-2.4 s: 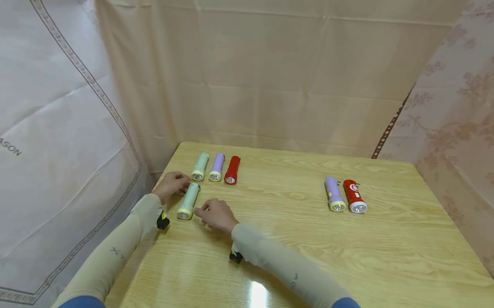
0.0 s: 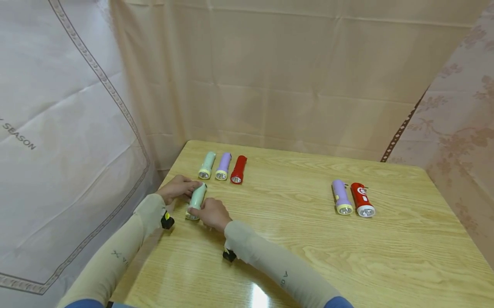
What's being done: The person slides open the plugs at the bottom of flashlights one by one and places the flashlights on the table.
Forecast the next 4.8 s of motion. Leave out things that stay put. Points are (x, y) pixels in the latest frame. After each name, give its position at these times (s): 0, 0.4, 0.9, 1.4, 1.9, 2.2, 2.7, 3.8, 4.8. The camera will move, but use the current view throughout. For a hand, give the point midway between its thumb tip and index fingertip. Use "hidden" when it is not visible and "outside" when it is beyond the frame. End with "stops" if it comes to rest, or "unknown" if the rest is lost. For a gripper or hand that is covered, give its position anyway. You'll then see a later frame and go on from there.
mint green flashlight: (197, 201) (196, 199) (197, 199) (199, 198) (204, 199) (210, 199) (220, 198) (243, 200) (260, 202)
left hand: (202, 187) (200, 184) (200, 182) (201, 182) (205, 182) (211, 182) (222, 181) (245, 183) (261, 185)
right hand: (195, 214) (194, 213) (195, 210) (197, 211) (203, 211) (209, 211) (219, 211) (244, 212) (261, 215)

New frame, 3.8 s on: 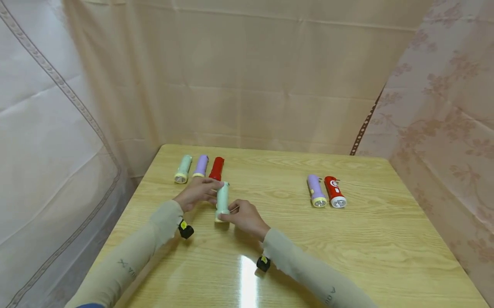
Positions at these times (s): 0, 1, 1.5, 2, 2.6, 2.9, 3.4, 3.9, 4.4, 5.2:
mint green flashlight: (222, 201) (239, 202) (245, 201) (251, 202) (259, 203) (262, 203) (264, 204) (264, 204) (265, 205) (267, 213)
left hand: (223, 184) (240, 186) (246, 184) (252, 185) (260, 185) (262, 185) (264, 186) (265, 186) (266, 188) (270, 201)
right hand: (223, 214) (241, 215) (246, 214) (253, 215) (261, 214) stops

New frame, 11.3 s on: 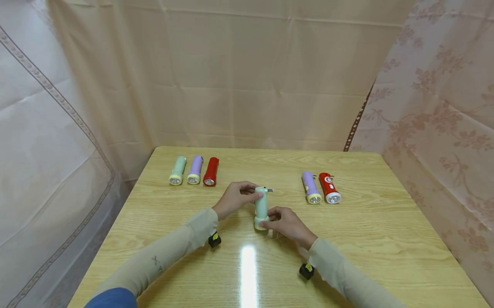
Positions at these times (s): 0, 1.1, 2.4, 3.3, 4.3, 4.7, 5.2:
mint green flashlight: (262, 208) (262, 205) (274, 194) (279, 189) (285, 186) stops
left hand: (263, 192) (261, 187) (274, 177) (280, 172) (284, 171) (286, 171) (288, 172)
right hand: (263, 220) (264, 217) (277, 204) (282, 198) (288, 195) stops

